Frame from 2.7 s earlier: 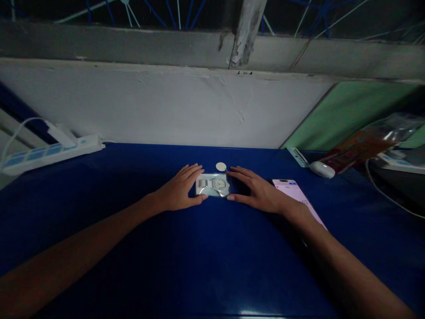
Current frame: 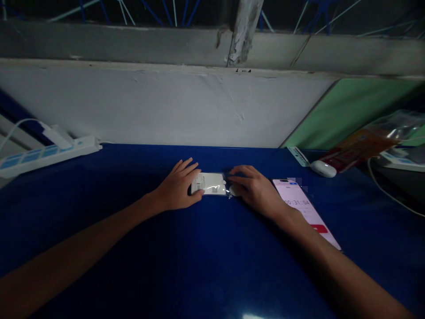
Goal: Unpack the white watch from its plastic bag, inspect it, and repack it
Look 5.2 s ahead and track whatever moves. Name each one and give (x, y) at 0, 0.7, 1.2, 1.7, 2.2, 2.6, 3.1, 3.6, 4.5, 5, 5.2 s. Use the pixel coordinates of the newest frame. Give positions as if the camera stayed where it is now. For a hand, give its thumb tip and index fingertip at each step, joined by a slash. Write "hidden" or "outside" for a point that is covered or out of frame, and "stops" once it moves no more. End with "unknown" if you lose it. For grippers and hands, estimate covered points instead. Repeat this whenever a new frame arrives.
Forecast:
white wristwatch: hidden hidden (226, 186) (235, 181) (258, 153) (213, 149) (213, 160) (214, 159) (221, 155) (219, 154) (216, 158)
clear plastic bag with white card and round tag: (211, 184) (210, 186) (208, 184) (207, 184) (207, 184) (202, 182) (193, 179) stops
left hand: (201, 192)/(203, 172) (208, 196)/(216, 175) (204, 192)/(211, 174) (203, 193)/(211, 176) (207, 192)/(212, 167) (224, 180)/(226, 188) (218, 185)/(226, 196) (220, 184)/(229, 196) (219, 176)/(223, 180) (221, 184)/(230, 194) (222, 187)/(233, 196)
right hand: (235, 183)/(223, 181) (225, 193)/(219, 183) (229, 193)/(222, 179) (236, 178)/(229, 179) (262, 132)/(252, 149) (209, 133)/(197, 139) (214, 145)/(200, 157) (219, 146)/(196, 158) (219, 138)/(215, 146) (206, 157)/(198, 152) (214, 146)/(196, 156)

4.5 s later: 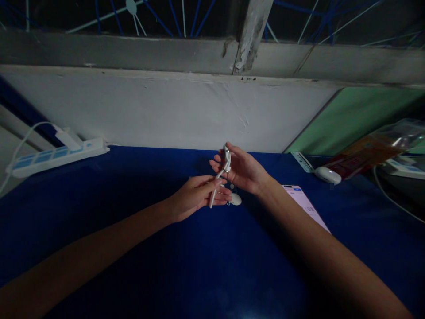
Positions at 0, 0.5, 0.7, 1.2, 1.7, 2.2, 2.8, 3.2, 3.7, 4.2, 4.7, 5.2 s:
white wristwatch: (226, 159) (224, 159) (221, 162) (221, 161) (239, 149) (217, 169) (223, 177) (221, 175) (220, 171) (215, 169) (235, 183) (230, 192)
clear plastic bag with white card and round tag: (200, 183) (200, 183) (200, 183) (200, 183) (200, 183) (200, 183) (200, 183) (200, 183) (200, 183) (200, 183) (211, 189) (215, 192)
left hand: (224, 181)/(227, 184) (225, 189)/(234, 198) (226, 192)/(237, 201) (226, 191)/(238, 199) (198, 160)/(230, 183) (225, 187)/(231, 187) (228, 194)/(235, 200) (226, 186)/(231, 197) (227, 183)/(235, 200) (211, 177)/(214, 176) (214, 198)/(217, 180) (216, 202)/(220, 184)
right hand: (224, 143)/(219, 151) (211, 161)/(203, 156) (219, 150)/(201, 160) (226, 147)/(199, 158) (239, 132)/(237, 141) (207, 159)/(204, 167) (223, 143)/(200, 160) (227, 142)/(202, 158) (240, 136)/(202, 152) (222, 173)/(213, 167) (248, 192)/(240, 182) (233, 199)/(226, 190)

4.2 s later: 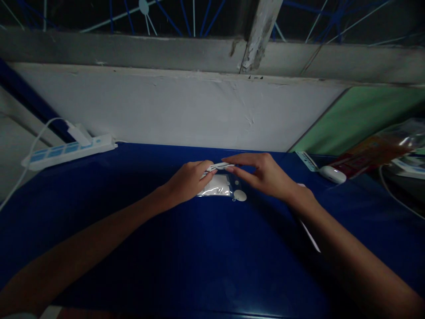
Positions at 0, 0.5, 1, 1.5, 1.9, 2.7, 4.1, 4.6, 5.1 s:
white wristwatch: (221, 166) (239, 180) (234, 189) hidden hidden hidden hidden hidden (233, 184)
clear plastic bag with white card and round tag: (215, 186) (216, 184) (219, 188) (219, 188) (219, 187) (219, 188) (218, 188) (219, 188) (229, 186)
left hand: (216, 173)/(219, 172) (219, 194)/(222, 177) (220, 198)/(225, 180) (219, 198)/(222, 179) (221, 197)/(220, 177) (217, 199)/(219, 176) (217, 198)/(220, 179) (219, 200)/(219, 177) (221, 194)/(231, 179)
right hand: (229, 169)/(219, 163) (253, 188)/(245, 179) (238, 195)/(230, 187) (238, 194)/(227, 188) (228, 218)/(225, 187) (236, 199)/(227, 183) (219, 211)/(221, 187) (239, 190)/(228, 182) (246, 183)/(244, 181)

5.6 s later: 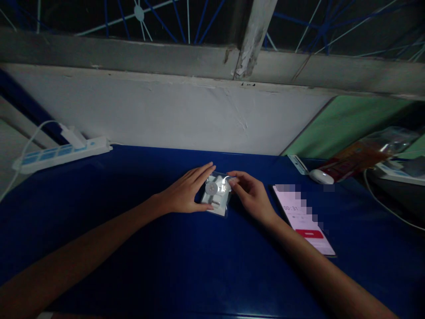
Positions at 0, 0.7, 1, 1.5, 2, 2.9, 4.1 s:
left hand: (212, 210)/(217, 168) (210, 216)/(212, 177) (209, 214)/(212, 179) (208, 212)/(210, 180) (205, 201)/(207, 179) (205, 195)/(206, 181) (202, 198)/(206, 177)
right hand: (230, 181)/(226, 175) (220, 210)/(220, 175) (221, 213)/(222, 174) (222, 213)/(222, 175) (228, 198)/(225, 186) (227, 204)/(220, 184) (225, 204)/(226, 179)

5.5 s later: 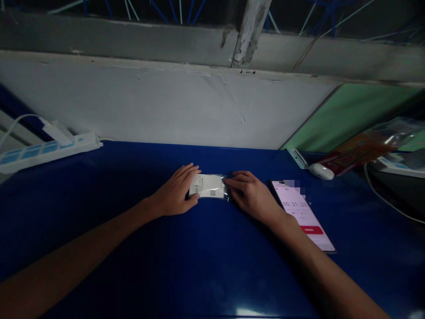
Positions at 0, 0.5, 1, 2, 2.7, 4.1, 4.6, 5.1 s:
white wristwatch: hidden hidden hidden (267, 169) (221, 148) (217, 156) (216, 158) (232, 145)
clear plastic bag with white card and round tag: (209, 186) (208, 186) (209, 185) (209, 184) (194, 178) stops
left hand: (196, 195)/(203, 173) (203, 196)/(205, 174) (203, 194)/(205, 174) (202, 193)/(204, 171) (225, 184)/(224, 181) (217, 178)/(224, 189) (220, 191)/(227, 196) (205, 165)/(225, 184)
right hand: (231, 188)/(222, 183) (224, 192)/(219, 179) (228, 190)/(223, 183) (281, 150)/(261, 161) (207, 145)/(201, 140) (211, 142)/(205, 150) (214, 147)/(198, 153) (238, 133)/(230, 135)

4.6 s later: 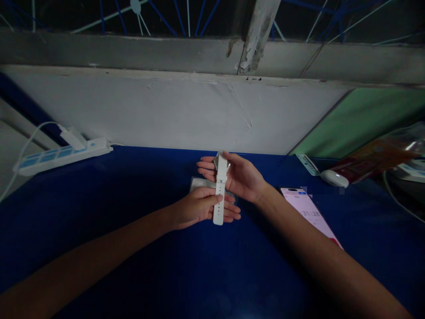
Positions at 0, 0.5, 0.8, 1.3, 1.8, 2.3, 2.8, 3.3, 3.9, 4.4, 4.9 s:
white wristwatch: (222, 163) (239, 151) (224, 160) (214, 169) (220, 177) (220, 175) (214, 176) (227, 186) (236, 188) (228, 191) hidden
clear plastic bag with white card and round tag: (201, 184) (201, 184) (201, 184) (201, 184) (201, 184) (201, 184) (201, 184) (215, 193) stops
left hand: (226, 197)/(233, 203) (211, 171)/(231, 190) (214, 173)/(227, 185) (223, 186)/(227, 192) (228, 197)/(236, 211) (227, 192)/(234, 203) (218, 187)/(216, 190) (214, 203)/(218, 176) (210, 199)/(212, 178) stops
right hand: (219, 153)/(204, 158) (244, 138)/(236, 141) (225, 141)/(220, 156) (208, 160)/(214, 165) (214, 156)/(204, 167) (219, 148)/(201, 162) (218, 168)/(207, 168) (241, 194)/(229, 182) (247, 196)/(237, 186) (231, 199)/(223, 187) (233, 201)/(220, 190)

